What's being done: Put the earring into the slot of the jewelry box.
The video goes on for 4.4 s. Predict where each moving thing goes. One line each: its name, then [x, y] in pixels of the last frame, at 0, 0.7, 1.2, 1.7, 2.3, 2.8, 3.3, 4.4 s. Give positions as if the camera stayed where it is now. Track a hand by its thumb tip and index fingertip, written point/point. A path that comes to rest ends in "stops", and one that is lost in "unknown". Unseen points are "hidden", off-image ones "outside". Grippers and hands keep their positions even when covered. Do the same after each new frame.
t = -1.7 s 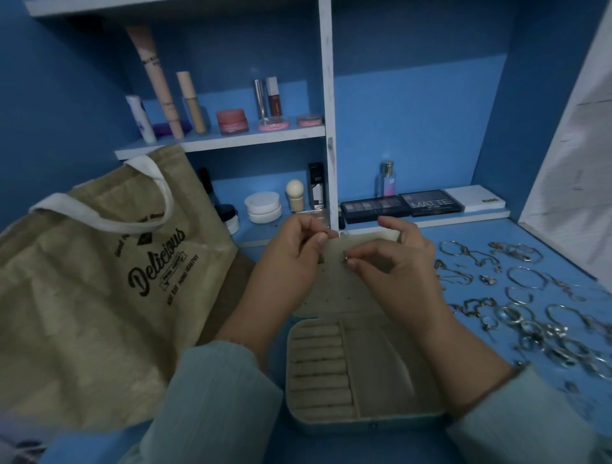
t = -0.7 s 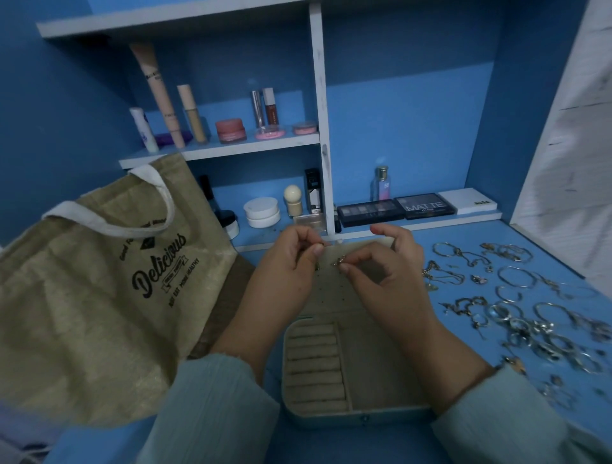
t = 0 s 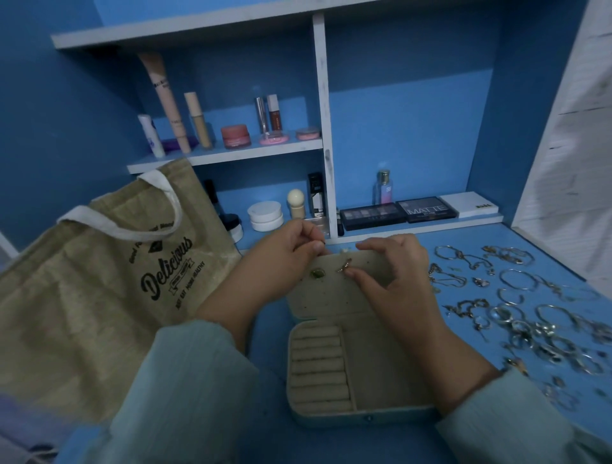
mint jewelry box with earring flap: [352, 333] [355, 344] [355, 345] [355, 345] [354, 344] [354, 347] stops
star-shaped stud earring: [345, 265] [349, 297] [351, 297] [350, 297] [350, 296] [347, 308] [348, 313] [348, 304]
left hand: [325, 237]/[329, 241] [346, 282]/[348, 292] [352, 279]/[356, 289] [357, 280]/[359, 295] [354, 275]/[356, 291] [353, 289]/[352, 303] [355, 299]/[353, 309] [351, 293]/[355, 301]
right hand: [345, 269]/[356, 240] [359, 296]/[367, 283] [361, 295]/[368, 284] [360, 295]/[368, 281] [361, 294]/[367, 281] [360, 303]/[367, 293] [362, 308]/[369, 298] [358, 303]/[367, 294]

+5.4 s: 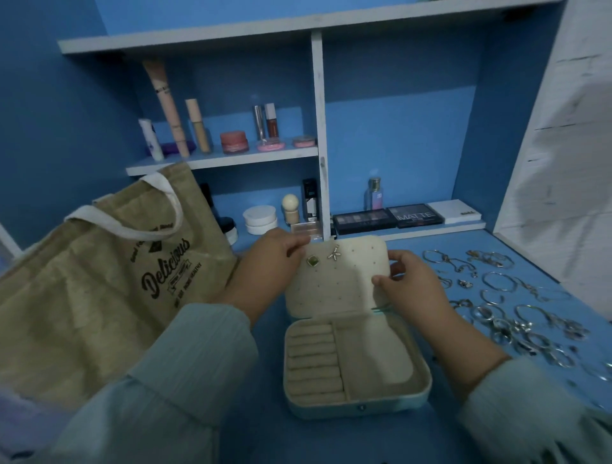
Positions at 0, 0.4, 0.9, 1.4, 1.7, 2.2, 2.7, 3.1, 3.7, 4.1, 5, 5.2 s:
mint jewelry box with earring flap: [348, 327] [348, 334] [351, 335] [336, 320] stops
gold leaf-shaped earring: hidden hidden hidden [458, 364] [458, 364] hidden hidden hidden [508, 360] [502, 353] [509, 355] [511, 354]
left hand: [303, 243]/[311, 230] [302, 271]/[298, 283] [321, 287]/[315, 283] [461, 354]/[465, 334] [459, 359]/[465, 333] [480, 358]/[482, 346] [503, 353]/[495, 350] [511, 357]/[516, 354] [504, 349]/[504, 350] [500, 343]/[506, 337] [505, 347]/[512, 340] [506, 350]/[515, 344]
right hand: [375, 273]/[378, 252] [379, 291]/[377, 282] [381, 288]/[377, 280] [517, 351]/[497, 338] [532, 391]/[512, 356] [522, 381]/[511, 371] [574, 372]/[551, 352] [566, 386]/[542, 371] [572, 366]/[556, 350] outside outside outside

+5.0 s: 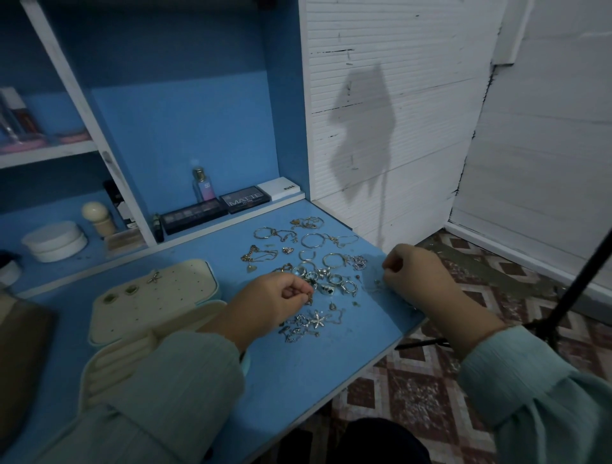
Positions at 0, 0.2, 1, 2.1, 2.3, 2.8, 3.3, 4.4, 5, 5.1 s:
mint jewelry box with earring flap: [161, 327] [161, 327] [161, 327] [161, 327] [161, 327] [161, 327] [161, 327] [184, 340] [172, 330] [168, 330]
gold leaf-shaped earring: [309, 299] [309, 299] [254, 268] [139, 271] [142, 270] [154, 282] [168, 282] [169, 276] [167, 258] [159, 257]
left hand: [307, 294]/[313, 287] [308, 296]/[314, 289] [256, 267]/[256, 252] [143, 266]/[151, 251] [145, 266]/[148, 258] [152, 274]/[156, 272] [148, 271]/[159, 268] [156, 266]/[160, 267] [143, 230]/[154, 238] [147, 231]/[155, 239]
right hand: [389, 268]/[384, 264] [385, 266]/[376, 259] [259, 269]/[256, 268] [140, 270]/[133, 270] [149, 269]/[142, 267] [172, 274]/[158, 273] [170, 273]/[167, 278] [171, 273]/[173, 276] [169, 258]/[171, 258] [160, 257]/[162, 257]

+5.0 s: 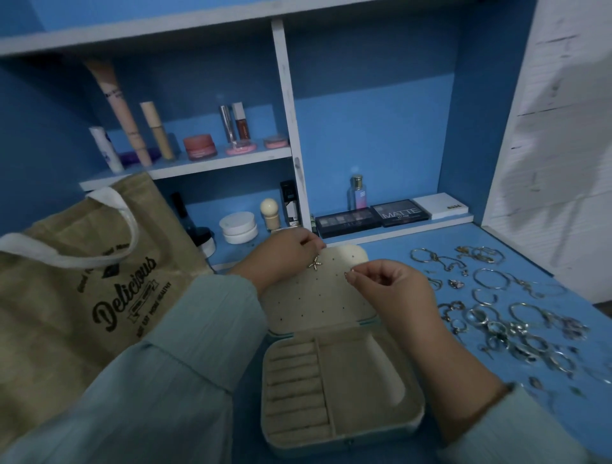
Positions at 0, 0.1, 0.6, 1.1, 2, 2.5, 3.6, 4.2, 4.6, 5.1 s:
mint jewelry box with earring flap: [334, 342] [333, 342] [332, 347] [332, 346] [332, 347] [339, 347] [345, 369] stops
gold leaf-shaped earring: [350, 273] [345, 271] [341, 280] [339, 283] [351, 283] [354, 296] hidden hidden hidden hidden
left hand: [321, 236]/[325, 244] [327, 238]/[328, 246] [334, 252]/[336, 261] [342, 270]/[345, 264] [355, 265]/[350, 255] [353, 287]/[344, 279] [350, 327]/[327, 337] [353, 330]/[329, 345] [346, 325]/[328, 342] [346, 325]/[328, 342]
right hand: [347, 271]/[351, 272] [342, 269]/[346, 271] [339, 281]/[338, 284] [337, 275]/[342, 289] [351, 277]/[358, 288] [368, 246]/[365, 243] [350, 319]/[340, 316] [347, 321]/[338, 329] [346, 318]/[339, 327] [350, 319]/[340, 324]

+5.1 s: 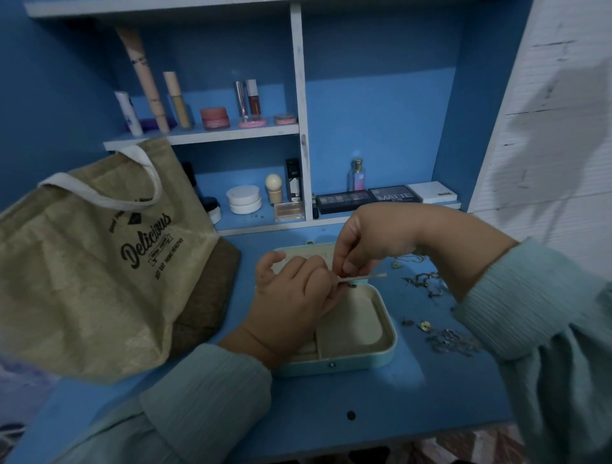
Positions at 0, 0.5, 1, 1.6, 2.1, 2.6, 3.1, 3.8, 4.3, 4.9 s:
mint jewelry box with earring flap: [333, 320] [334, 321] [333, 320] [332, 316] [330, 313] [331, 314] [328, 317] [329, 314] [330, 304] [323, 296]
gold leaf-shaped earring: hidden hidden hidden hidden hidden [347, 273] [348, 285] [348, 275] [336, 239] [336, 239]
left hand: [337, 270]/[321, 284] [336, 271]/[322, 284] [335, 272]/[320, 284] [336, 263]/[341, 263] [337, 263]/[340, 262] [341, 262]/[332, 252] [339, 270]/[328, 269] [344, 260]/[330, 262] [343, 239]/[327, 233] [317, 226]/[317, 203]
right hand: [341, 270]/[332, 270] [345, 272]/[335, 271] [339, 272]/[332, 273] [341, 261]/[336, 263] [343, 258]/[337, 259] [343, 261]/[338, 262] [341, 267]/[336, 270] [342, 256]/[336, 262] [368, 239]/[360, 234] [365, 239]/[364, 241]

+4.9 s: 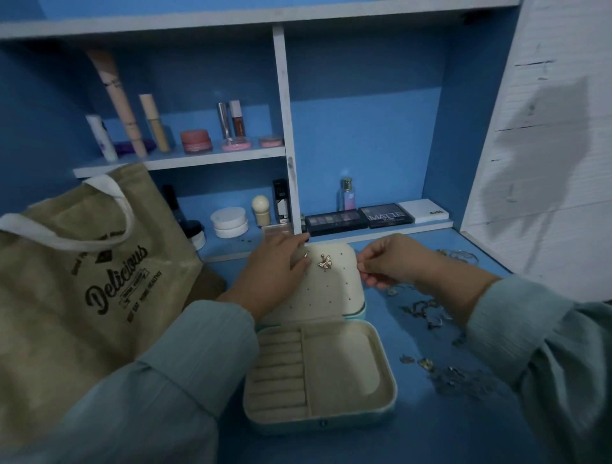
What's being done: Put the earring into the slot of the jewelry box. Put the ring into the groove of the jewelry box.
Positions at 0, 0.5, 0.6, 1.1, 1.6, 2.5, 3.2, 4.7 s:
mint jewelry box with earring flap: [316, 333] [317, 341] [316, 341] [344, 361] stops
small gold stud earring: [433, 283] [433, 283] [433, 283] [433, 283] [433, 283] [433, 283] hidden [386, 275]
left hand: [307, 254]/[307, 228] [311, 270]/[314, 265] [312, 271]/[310, 258] [362, 279]/[364, 267] [431, 257]/[430, 249] [437, 265]/[443, 259] [432, 280]/[431, 281] [387, 273]/[385, 269]
right hand: [359, 267]/[357, 270] [359, 288]/[355, 286] [360, 290]/[356, 286] [417, 290]/[412, 294] [507, 297]/[495, 291] [526, 328]/[509, 316] [506, 318]/[492, 315] [401, 298]/[389, 299]

